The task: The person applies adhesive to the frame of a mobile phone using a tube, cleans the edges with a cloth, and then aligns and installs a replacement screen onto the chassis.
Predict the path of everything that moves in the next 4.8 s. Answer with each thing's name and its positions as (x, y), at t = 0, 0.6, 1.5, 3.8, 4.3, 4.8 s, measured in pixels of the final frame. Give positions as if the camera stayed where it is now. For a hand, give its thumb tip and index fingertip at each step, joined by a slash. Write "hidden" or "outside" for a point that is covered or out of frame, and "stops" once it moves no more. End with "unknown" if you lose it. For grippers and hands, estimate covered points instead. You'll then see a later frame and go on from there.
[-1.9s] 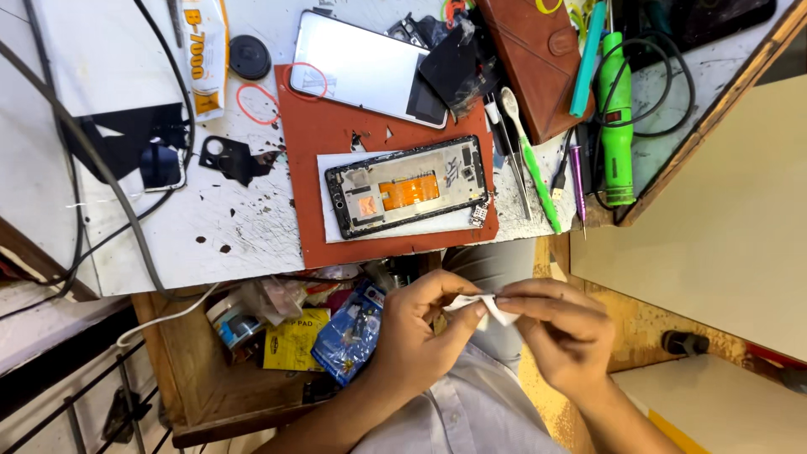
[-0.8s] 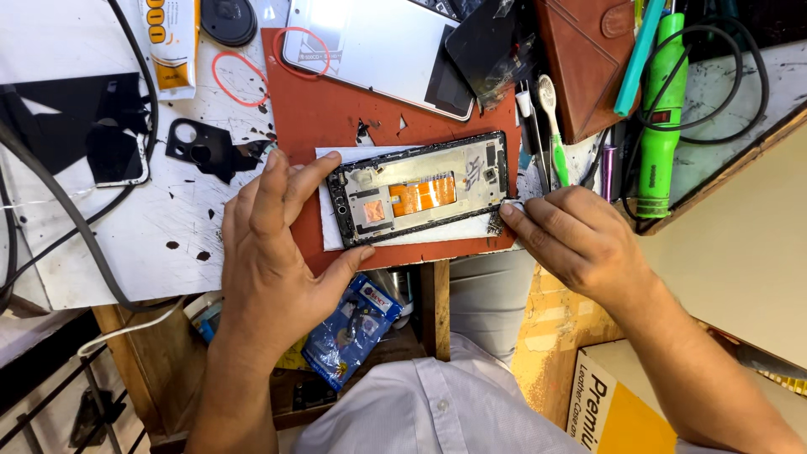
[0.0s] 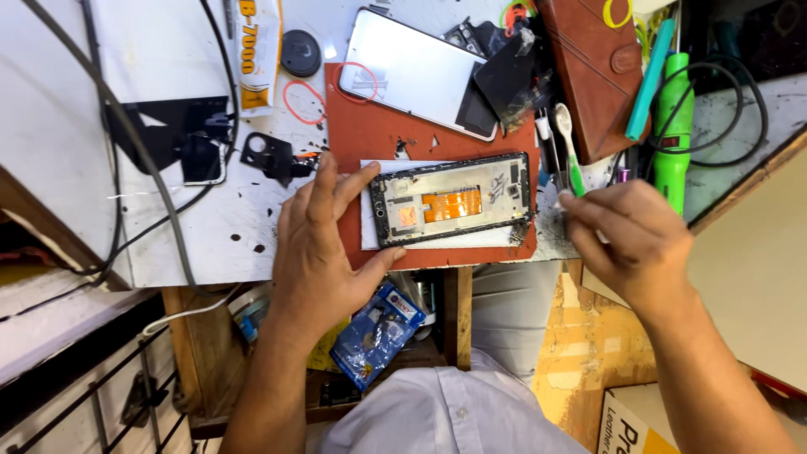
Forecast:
white cleaning cloth: (564, 199) (546, 155) (652, 145) (664, 222) stops
replacement screen with copper-coloured back: hidden hidden hidden hidden (673, 154) (533, 229)
left hand: (399, 249)/(325, 157) (404, 249)/(313, 155) (405, 261)/(319, 162) (149, 335)/(232, 297) (227, 294)/(232, 264) (160, 318)/(223, 349)
right hand: (567, 217)/(561, 198) (559, 168)/(555, 151) (666, 161)/(689, 132) unknown

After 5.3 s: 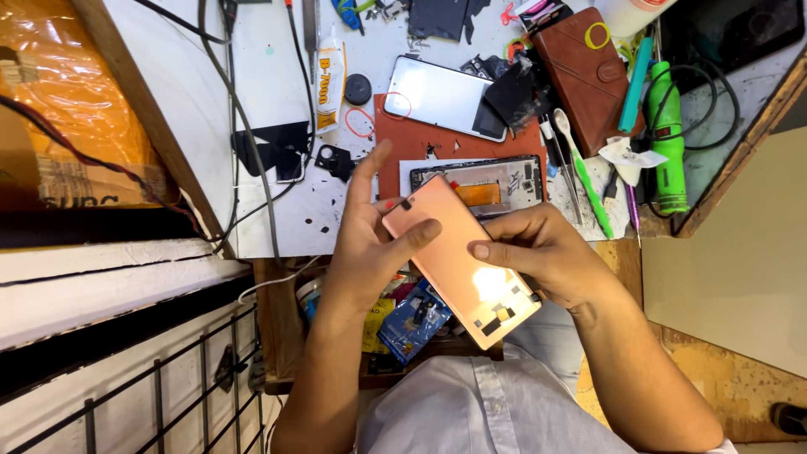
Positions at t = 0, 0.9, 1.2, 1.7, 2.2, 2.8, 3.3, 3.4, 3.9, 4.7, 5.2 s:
replacement screen with copper-coloured back: (462, 261) (528, 258) (526, 262) (526, 263) (541, 246) (553, 201) (558, 152) (553, 146) (534, 95) (717, 94) (750, 167)
clear protective film: hidden hidden hidden hidden (489, 220) (515, 210) (509, 180) (506, 176) (459, 184) (411, 11) (412, 21)
left hand: (432, 224)/(384, 144) (450, 204)/(447, 174) (463, 210)/(462, 193) (464, 210)/(457, 204) (483, 222)/(474, 214) (490, 229)/(487, 219) (474, 208)/(471, 193) (466, 204)/(463, 189) (429, 189)/(423, 182) outside (526, 206)/(537, 125)
right hand: (485, 254)/(473, 249) (496, 305)/(535, 204) (492, 309)/(528, 210) (480, 298)/(523, 215) (480, 274)/(547, 201) (490, 219)/(566, 153) (515, 156)/(571, 98) (521, 144)/(563, 86) (557, 119)/(549, 48) (627, 150)/(703, 84) (665, 218)/(745, 153)

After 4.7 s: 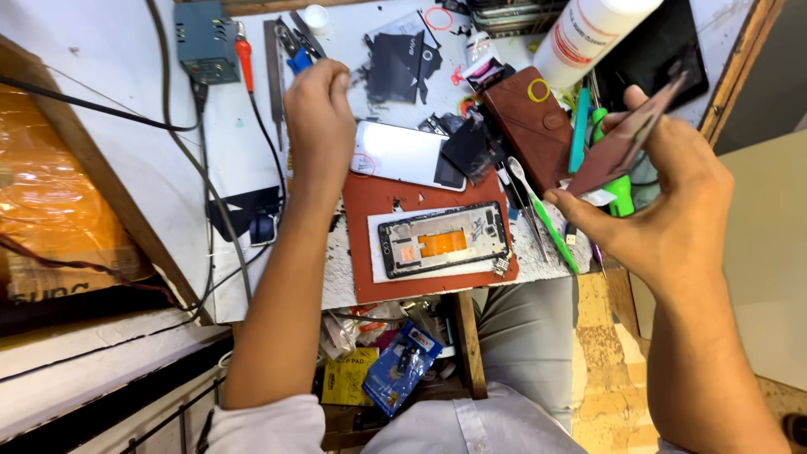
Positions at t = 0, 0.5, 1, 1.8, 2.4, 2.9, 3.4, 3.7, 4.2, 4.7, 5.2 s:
phone chassis with orange flex cable: (444, 240) (444, 240) (499, 220) (434, 217) (431, 222) (414, 230) (410, 242) (408, 244) (402, 249) (401, 253) (397, 262)
replacement screen with copper-coloured back: (627, 141) (672, 201) (682, 236) (645, 249) (543, 214) (494, 232) (476, 229) (471, 234) (459, 241) (458, 245) (444, 251)
left hand: (340, 70)/(344, 71) (487, 245)/(487, 171) (490, 246)/(500, 161) (417, 179)/(411, 143) (385, 186)/(379, 173) (395, 271)/(380, 194) (400, 297)/(375, 191) (400, 303)/(388, 203) (406, 306)/(390, 206) stops
right hand: (561, 194)/(614, 134) (606, 252)/(667, 188) (609, 279)/(710, 186) (585, 298)/(653, 220) (523, 287)/(541, 204) (502, 288)/(487, 204) (517, 273)/(471, 215) (508, 276)/(461, 219) (494, 282)/(450, 224) (493, 285)/(447, 226) (473, 298)/(436, 225)

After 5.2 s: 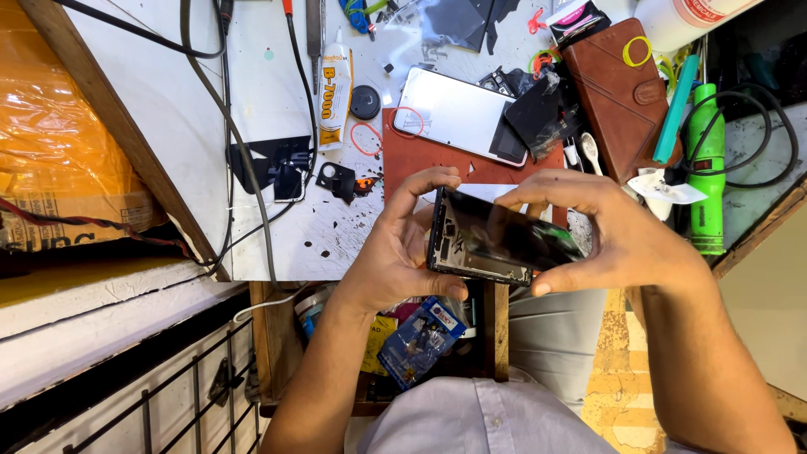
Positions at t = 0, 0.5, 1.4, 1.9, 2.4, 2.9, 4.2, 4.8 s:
phone chassis with orange flex cable: (477, 259) (497, 248) (502, 261) stops
replacement screen with copper-coloured back: (509, 238) (505, 246) (513, 258) (514, 258) (512, 258) (504, 261) stops
left hand: (462, 297)/(453, 177) (484, 304)/(458, 190) (491, 314)/(473, 204) (490, 312)/(473, 202) (489, 312)/(472, 205) (480, 318)/(466, 208) (482, 321)/(468, 210) (482, 321)/(468, 215)
right hand: (538, 298)/(503, 207) (508, 307)/(506, 208) (521, 315)/(477, 201) (520, 315)/(469, 194) (512, 313)/(474, 205) (510, 314)/(479, 230) stops

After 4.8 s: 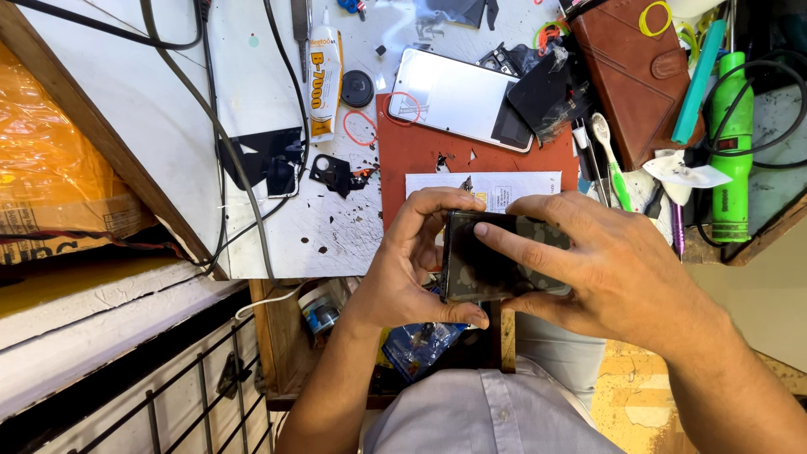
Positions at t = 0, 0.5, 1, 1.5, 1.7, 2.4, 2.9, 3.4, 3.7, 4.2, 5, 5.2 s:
phone chassis with orange flex cable: (502, 261) (505, 261) (508, 254) (507, 252) (508, 252) (512, 253) (510, 252) (493, 235) (493, 234) (493, 236) (504, 223) (499, 222)
replacement screen with copper-coloured back: (507, 259) (510, 259) (511, 252) (509, 249) (509, 249) (512, 252) (510, 251) (493, 235) (493, 234) (493, 236) (504, 222) (500, 220)
left hand: (483, 321)/(467, 210) (487, 324)/(468, 212) (496, 304)/(468, 190) (472, 247)/(454, 186) (469, 252)/(452, 194) (451, 254)/(441, 198) (449, 249)/(442, 194) (428, 235)/(419, 187) (427, 236)/(418, 187) (428, 238)/(419, 189) (450, 224)/(450, 169) (448, 225)/(449, 171)
right hand: (515, 309)/(481, 228) (512, 307)/(483, 229) (516, 298)/(486, 226) (518, 299)/(484, 228) (520, 292)/(495, 216) (511, 292)/(570, 211) (501, 307)/(547, 205) (598, 245)/(590, 221) (580, 264)/(585, 230) (580, 262)/(587, 230) (498, 281)/(448, 243) (494, 279)/(445, 248)

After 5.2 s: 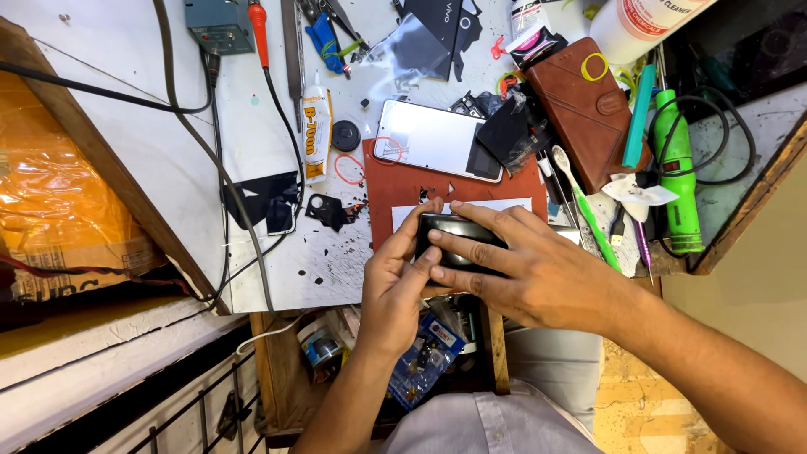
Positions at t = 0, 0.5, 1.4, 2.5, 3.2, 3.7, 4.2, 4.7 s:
phone chassis with orange flex cable: (479, 243) (476, 252) (494, 246) (525, 252) (528, 262) (527, 272) (525, 276) (520, 279)
small circuit board: (453, 219) (453, 219) (453, 219) (453, 219) (444, 245) (454, 248) (455, 254) hidden
left hand: (434, 249)/(432, 201) (382, 230)/(433, 200) (404, 279)/(430, 224) (459, 253)/(418, 189) (451, 268)/(440, 229) (445, 263)/(447, 251) (450, 266)/(455, 256) (469, 273)/(478, 257)
right hand: (479, 296)/(432, 269) (486, 299)/(436, 278) (489, 301)/(443, 267) (540, 275)/(515, 189) (559, 269)/(519, 197) (556, 279)/(513, 212) (552, 284)/(509, 223) (547, 289)/(509, 228)

